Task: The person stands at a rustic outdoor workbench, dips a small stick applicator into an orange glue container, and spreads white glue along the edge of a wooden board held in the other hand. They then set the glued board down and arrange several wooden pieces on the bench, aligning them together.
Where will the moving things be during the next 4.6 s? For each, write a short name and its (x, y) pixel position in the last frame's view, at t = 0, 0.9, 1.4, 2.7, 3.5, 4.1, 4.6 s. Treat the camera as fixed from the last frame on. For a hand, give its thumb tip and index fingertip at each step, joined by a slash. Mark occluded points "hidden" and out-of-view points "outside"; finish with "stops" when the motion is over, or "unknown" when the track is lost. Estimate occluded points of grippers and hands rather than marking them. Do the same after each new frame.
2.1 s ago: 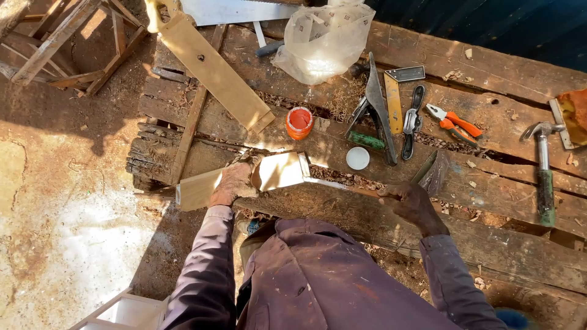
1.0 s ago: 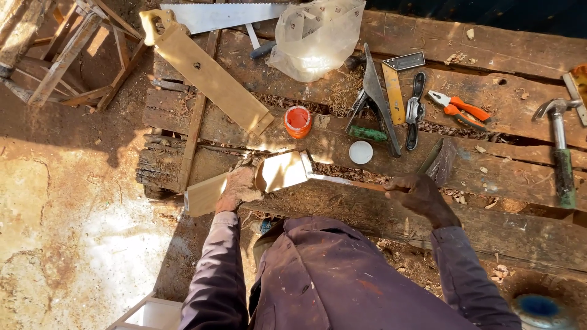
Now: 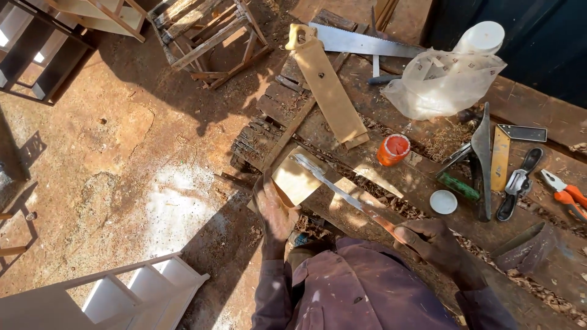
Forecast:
short wooden board: (290, 183) (291, 187) (295, 187) (244, 193) (315, 268) (326, 259) (250, 242)
wooden glue applicator stick: (378, 218) (384, 227) (379, 222) (394, 187) (387, 206) (397, 199) (386, 199)
left hand: (295, 204)/(268, 178) (297, 215)/(263, 178) (297, 217)/(273, 178) (249, 212)/(250, 161) (329, 235)/(329, 253) (325, 274)/(318, 247) (252, 247)/(249, 226)
right hand: (398, 230)/(393, 247) (389, 225)/(405, 255) (392, 221)/(382, 230) (407, 200)/(390, 202) (396, 221)/(391, 222) (406, 213)/(398, 213) (395, 215)/(389, 214)

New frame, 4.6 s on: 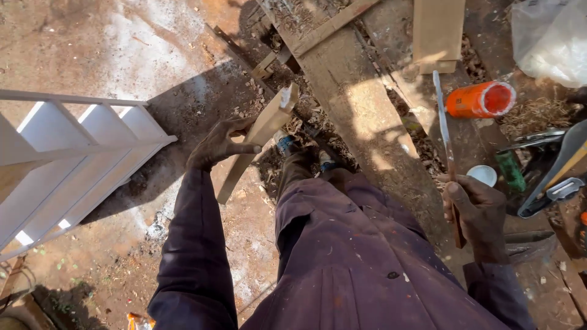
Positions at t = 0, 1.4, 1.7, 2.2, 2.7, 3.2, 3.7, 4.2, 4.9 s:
short wooden board: (256, 140) (291, 199) (290, 200) (287, 205) (287, 203) (291, 206) (287, 204) (292, 200) (295, 192)
wooden glue applicator stick: (449, 160) (414, 188) (434, 171) (404, 181) (414, 182) (411, 187) (399, 182) (402, 175) (471, 183)
left hand: (260, 149)/(257, 117) (302, 161)/(294, 188) (296, 160)/(288, 190) (291, 165)/(284, 194) (292, 168)/(286, 196) (296, 169)/(289, 198) (290, 167)/(285, 198) (298, 171)/(285, 190) (313, 169)/(290, 177)
right hand: (452, 185)/(440, 178) (417, 197)/(425, 202) (447, 194)/(444, 186) (411, 190)/(409, 176) (423, 191)/(426, 182) (420, 194)/(416, 182) (410, 195)/(406, 182) (412, 175)/(414, 188) (489, 185)/(471, 205)

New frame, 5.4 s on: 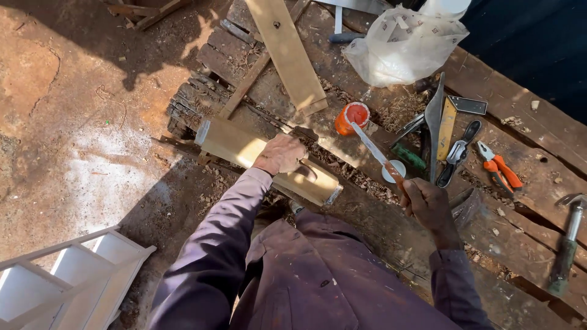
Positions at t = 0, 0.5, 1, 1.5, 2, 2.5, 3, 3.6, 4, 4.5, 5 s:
short wooden board: (266, 162) (292, 155) stops
long wooden board with a knot: (287, 48) (287, 48) (287, 48) (287, 48) (287, 48) (287, 48) (287, 48) (287, 48) (287, 48) (287, 48) (303, 41)
wooden glue applicator stick: (393, 171) (413, 161) (423, 148) (413, 165) (402, 161) (401, 156) (404, 158) (406, 171) (418, 174) (411, 176) (402, 175)
orange glue container: (352, 118) (352, 118) (360, 122) (371, 134) (367, 128) (367, 129) (371, 132) (369, 131) (356, 118) stops
left hand: (304, 166)/(294, 162) (338, 132)/(328, 122) (365, 134)/(365, 109) (368, 141)/(376, 117) (371, 135)/(373, 112) (366, 141)/(374, 115) (371, 142)/(378, 117) (369, 140)/(374, 115) (360, 135)/(353, 103) (291, 75)/(274, 85) (333, 64)/(312, 80)
right hand: (409, 180)/(398, 200) (427, 175)/(421, 173) (413, 151)/(411, 151) (395, 153)/(399, 156) (383, 155)/(386, 157) (385, 155)/(387, 156) (387, 157)/(387, 161) (402, 158)/(402, 171) (421, 168)/(413, 173) (421, 180)/(416, 176) (412, 183)/(406, 179)

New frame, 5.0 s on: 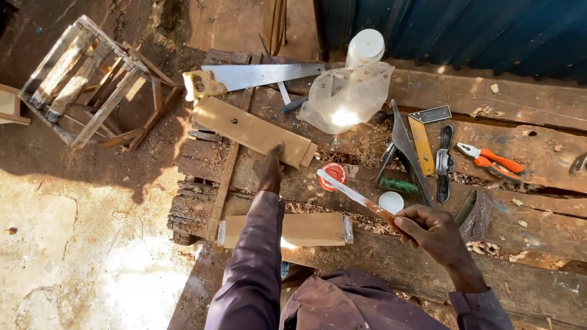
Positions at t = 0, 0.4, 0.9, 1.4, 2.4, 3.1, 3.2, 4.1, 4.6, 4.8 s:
long wooden board with a knot: (254, 131) (248, 127) (199, 217) (154, 270) (143, 299) (141, 314) (136, 321) outside outside outside
wooden glue applicator stick: (390, 217) (386, 214) (351, 218) (325, 236) (323, 245) (330, 246) (332, 249) (331, 240) (316, 266) (308, 275)
left hand: (288, 137)/(278, 154) (260, 142)/(259, 136) (239, 222)/(234, 222) (215, 258)/(214, 254) (199, 278)/(193, 279) (205, 308)/(184, 282) (212, 321)/(186, 289) (152, 313)/(138, 296) outside outside
right hand: (402, 222)/(396, 220) (392, 225)/(394, 224) (363, 233)/(352, 209) (339, 245)/(329, 227) (327, 252)/(319, 245) (334, 244)/(322, 240) (345, 251)/(335, 247) (351, 250)/(336, 232) (329, 275)/(317, 262) (319, 282)/(306, 272)

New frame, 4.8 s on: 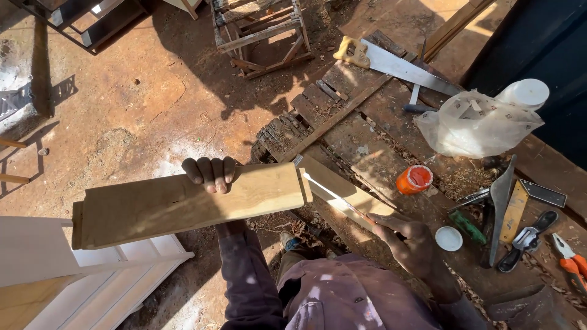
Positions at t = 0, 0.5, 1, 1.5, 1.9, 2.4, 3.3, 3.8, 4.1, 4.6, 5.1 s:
long wooden board with a knot: (194, 204) (192, 206) (191, 213) (193, 213) (194, 214) (198, 213) (200, 212) (203, 214) (201, 215) (194, 218) (193, 221)
wooden glue applicator stick: (371, 219) (372, 233) (371, 244) (376, 224) (384, 223) (378, 212) (388, 217) (386, 221) (387, 223) (389, 238) (388, 238)
left hand: (197, 183)/(200, 185) (177, 204)/(187, 189) (169, 219)/(178, 201) (181, 201)/(174, 206) (182, 190)/(184, 197) (184, 189)/(187, 196) (189, 187)/(191, 196) (187, 188)/(189, 199) (187, 192)/(189, 201) (179, 194)/(184, 203) (180, 197)/(185, 203)
right hand: (378, 228)/(369, 217) (381, 246)/(375, 235) (380, 240)/(371, 244) (385, 225)/(374, 215) (377, 225)/(374, 216) (379, 214)/(376, 208) (379, 218)/(378, 216) (378, 221)/(376, 220) (384, 224)/(380, 222) (381, 238)/(375, 240) (381, 238)/(380, 241)

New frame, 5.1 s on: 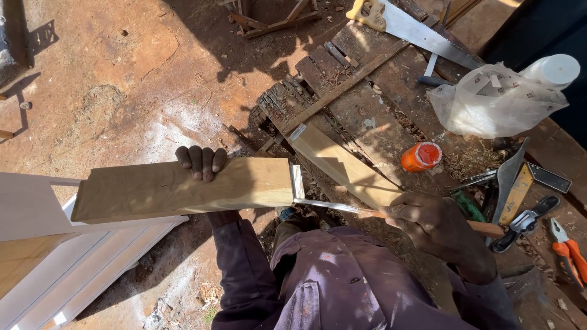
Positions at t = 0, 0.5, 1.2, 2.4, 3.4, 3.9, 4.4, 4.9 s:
long wooden board with a knot: (190, 188) (192, 187) (187, 185) (336, 145) stops
wooden glue applicator stick: (394, 216) (388, 198) (389, 214) (499, 211) (493, 210) (469, 227) (476, 231) (489, 227)
orange glue container: (421, 157) (421, 157) (421, 157) (421, 157) (438, 178) (437, 181) (439, 171) (431, 159)
left hand: (175, 162)/(182, 169) (176, 159)/(181, 168) (177, 159)/(177, 165) (368, 146)/(351, 130) (419, 187)/(440, 164) (415, 187)/(434, 165) (426, 181)/(430, 157) (401, 163)/(403, 151)
right hand: (388, 215)/(386, 219) (385, 201)/(385, 201) (393, 215)/(386, 214) (501, 211)/(502, 205) (463, 189)/(462, 195) (458, 202)/(457, 209) (479, 221)/(473, 223) (491, 224)/(488, 229)

